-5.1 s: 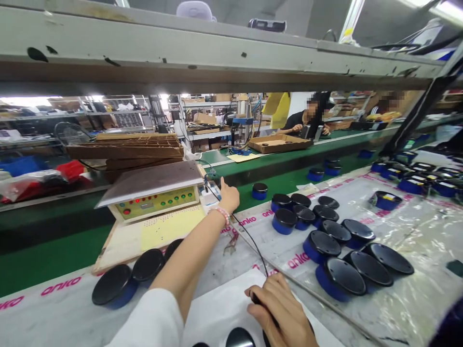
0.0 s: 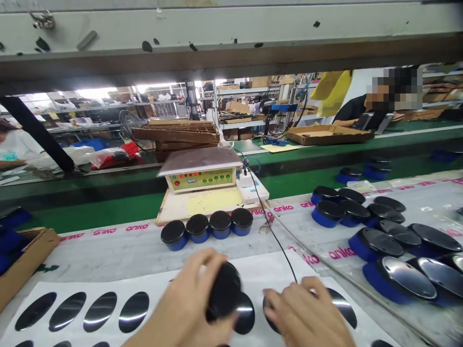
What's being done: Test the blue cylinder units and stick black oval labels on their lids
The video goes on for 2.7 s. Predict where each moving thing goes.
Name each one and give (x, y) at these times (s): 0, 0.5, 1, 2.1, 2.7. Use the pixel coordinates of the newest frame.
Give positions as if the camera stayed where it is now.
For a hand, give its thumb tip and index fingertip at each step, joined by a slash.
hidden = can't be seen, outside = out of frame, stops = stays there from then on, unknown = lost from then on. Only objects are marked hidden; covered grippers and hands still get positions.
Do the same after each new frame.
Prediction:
blue cylinder unit with black lid: (223, 291) (187, 250) stops
blue cylinder unit with black lid: (328, 213) (328, 213) (311, 235) (246, 287) (255, 280)
black test cable with plug: (286, 256) hidden hidden (281, 262) (271, 241)
left hand: (215, 289)/(219, 253) (315, 229)/(315, 201) (323, 224)/(314, 211) (243, 266)/(253, 247) (262, 303)/(271, 263)

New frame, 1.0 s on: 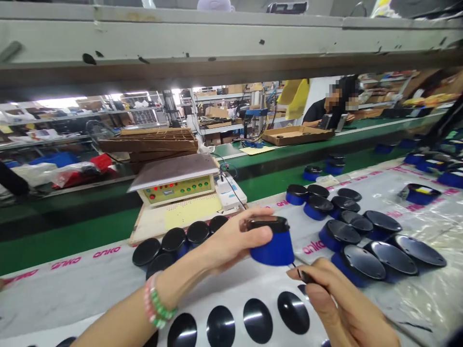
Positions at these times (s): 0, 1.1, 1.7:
blue cylinder unit with black lid: (271, 241) (207, 307) (220, 297)
black test cable with plug: hidden (243, 274) (238, 251)
left hand: (277, 230)/(277, 214) (196, 290)/(219, 261) (225, 323)/(227, 279)

